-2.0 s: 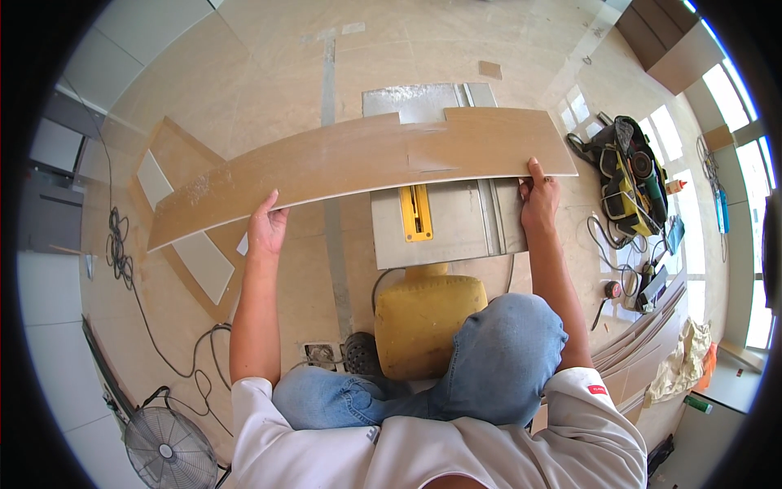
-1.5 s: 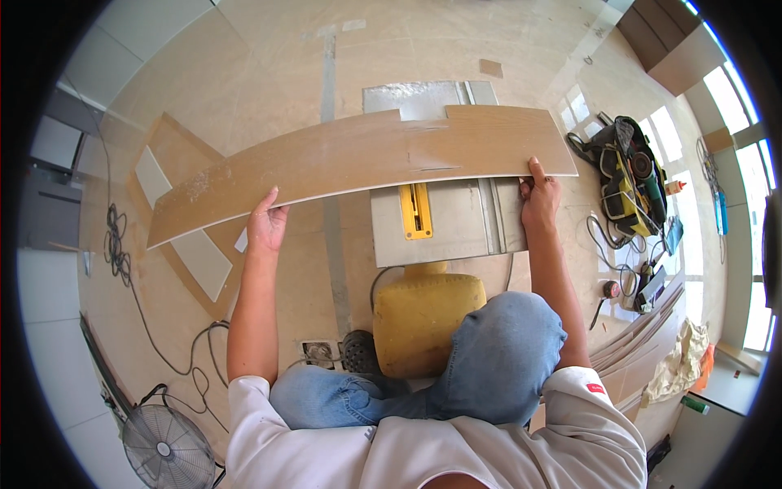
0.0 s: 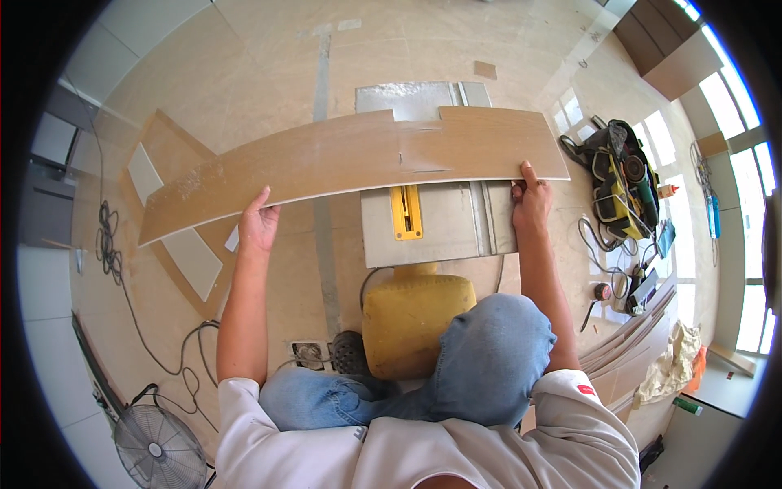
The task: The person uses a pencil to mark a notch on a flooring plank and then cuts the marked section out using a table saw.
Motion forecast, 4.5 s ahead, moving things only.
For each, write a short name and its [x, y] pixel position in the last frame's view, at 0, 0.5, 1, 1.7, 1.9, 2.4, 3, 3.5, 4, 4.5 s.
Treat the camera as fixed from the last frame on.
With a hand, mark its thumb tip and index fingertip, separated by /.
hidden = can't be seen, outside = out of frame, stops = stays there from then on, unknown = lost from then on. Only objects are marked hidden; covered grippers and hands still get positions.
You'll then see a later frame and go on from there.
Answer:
notched wood-look flooring plank: [335, 154] [334, 154] [335, 155] [336, 155] [336, 156] [338, 162] [340, 169] [341, 170] [342, 168] [307, 158]
left hand: [265, 188]/[263, 180] [266, 187]/[264, 179] [266, 187]/[264, 179] [265, 188]/[263, 180] [265, 189]/[264, 180] [265, 196]/[263, 187] [264, 204]/[262, 194] [264, 206]/[263, 195] [260, 203]/[257, 193] [231, 191]/[229, 182]
right hand: [526, 163]/[526, 166] [526, 164]/[525, 168] [525, 163]/[526, 167] [525, 165]/[527, 168] [526, 168]/[527, 171] [527, 175]/[529, 177] [527, 179]/[529, 184] [527, 182]/[529, 184] [531, 179]/[535, 179] [535, 149]/[528, 153]

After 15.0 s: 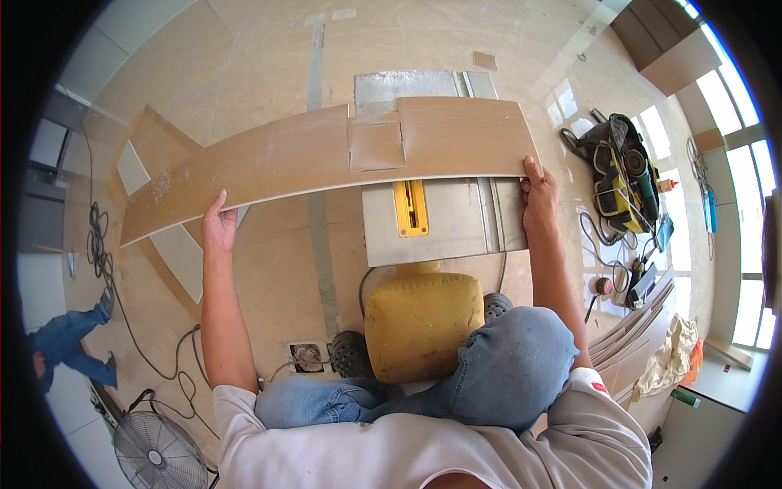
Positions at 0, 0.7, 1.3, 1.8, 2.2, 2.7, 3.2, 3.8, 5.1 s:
notched wood-look flooring plank: [299, 154] [300, 154] [283, 129] [216, 112] [206, 97] [111, 144] hidden hidden hidden
red pencil: hidden hidden [546, 161] [478, 56] [482, 70] hidden hidden hidden hidden
left hand: [223, 192]/[221, 182] [223, 191]/[222, 180] [186, 193]/[183, 179] [141, 233]/[141, 217] [132, 229]/[134, 216] unknown
right hand: [531, 157]/[524, 164] [529, 158]/[524, 166] [557, 136]/[551, 147] [458, 59]/[465, 58] [479, 66]/[479, 77] [622, 428]/[614, 443] [680, 359]/[681, 349] [578, 95]/[578, 108] outside

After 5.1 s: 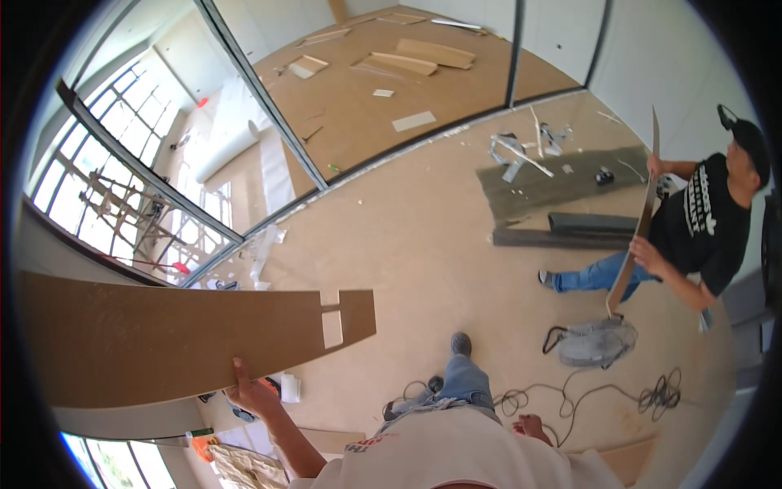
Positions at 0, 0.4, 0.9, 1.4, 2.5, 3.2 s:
notched wood-look flooring plank: [214, 340] [173, 249] [302, 131] [315, 94] [284, 60] [271, 58]
left hand: [234, 364]/[228, 356] [248, 297]/[238, 297] [301, 171]/[297, 172] [310, 110]/[307, 113] [282, 64]/[280, 67] [266, 61]/[265, 62]
right hand: [517, 417]/[516, 419] [477, 265]/[477, 270] [466, 206]/[467, 212] [417, 138]/[419, 140] [378, 75]/[380, 76] [327, 51]/[328, 51]

